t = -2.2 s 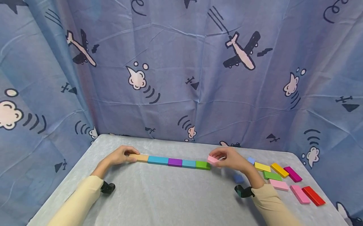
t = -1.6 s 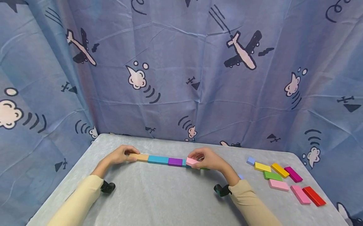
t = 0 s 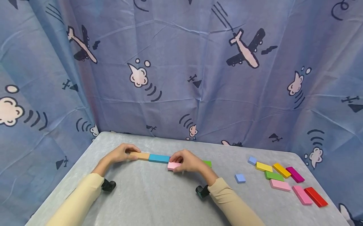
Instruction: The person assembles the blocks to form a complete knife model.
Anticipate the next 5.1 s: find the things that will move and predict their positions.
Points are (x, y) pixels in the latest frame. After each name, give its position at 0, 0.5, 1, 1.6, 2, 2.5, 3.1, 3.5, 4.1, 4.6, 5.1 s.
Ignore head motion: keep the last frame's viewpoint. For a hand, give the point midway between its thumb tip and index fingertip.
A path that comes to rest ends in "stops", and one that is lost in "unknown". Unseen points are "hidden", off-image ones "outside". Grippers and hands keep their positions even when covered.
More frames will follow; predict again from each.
right hand: (178, 167) (179, 166) (178, 166) (189, 161) (215, 161) (252, 169) (278, 177) (282, 182) (283, 185) (281, 185) (277, 181)

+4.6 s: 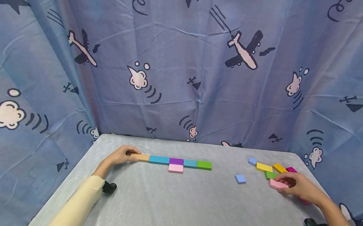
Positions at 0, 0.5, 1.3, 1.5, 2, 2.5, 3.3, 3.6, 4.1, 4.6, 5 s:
light pink rectangular block: (279, 185) (277, 182) (250, 173) (242, 169) (217, 164) (195, 162) (169, 163) (164, 162) (162, 164) stops
right hand: (282, 185) (277, 181) (253, 171) (244, 169) (221, 164) (199, 163) (174, 162) (168, 163) (166, 164) stops

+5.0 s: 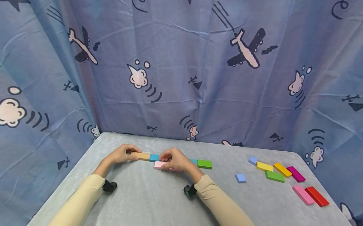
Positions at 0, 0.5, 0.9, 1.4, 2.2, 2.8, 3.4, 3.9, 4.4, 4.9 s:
green rectangular block: (275, 176) (275, 176) (275, 176) (275, 176) (275, 176) (275, 176) (275, 177) (258, 170) (227, 164) (196, 163)
right hand: (166, 164) (171, 160) (186, 157) (216, 161) (265, 168) (278, 176) (278, 177) (261, 170) (232, 163) (201, 163)

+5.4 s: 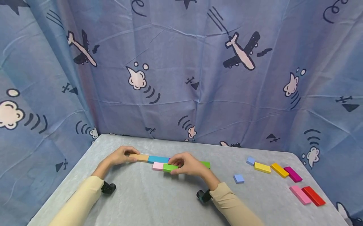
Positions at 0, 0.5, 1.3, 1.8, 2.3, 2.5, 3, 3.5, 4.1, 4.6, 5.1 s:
green rectangular block: (171, 168) (160, 171) stops
right hand: (176, 168) (165, 172) (163, 172) (163, 172) (163, 172) (164, 170) (194, 163) (231, 166) (263, 160) (263, 165) (262, 166)

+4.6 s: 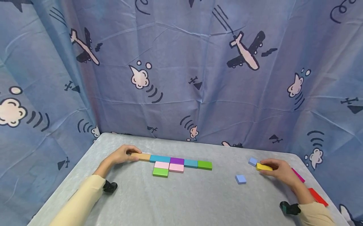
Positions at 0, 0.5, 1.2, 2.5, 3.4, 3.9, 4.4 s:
light yellow rectangular block: (264, 168) (263, 169) (249, 169) (185, 171) (175, 173) stops
right hand: (265, 166) (265, 167) (250, 168) (188, 172) (178, 174) (184, 173) (183, 174)

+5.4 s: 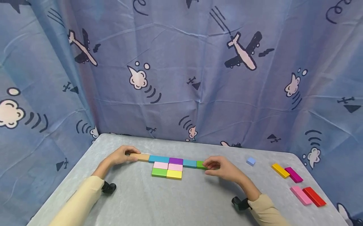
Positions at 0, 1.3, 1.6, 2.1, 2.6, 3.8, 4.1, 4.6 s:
long bright pink block: (301, 195) (301, 195) (301, 195) (301, 195) (300, 194) (256, 175) (238, 172) (210, 169)
right hand: (210, 169) (295, 182) (300, 187) (301, 190) (300, 191) (257, 172) (239, 170) (211, 168)

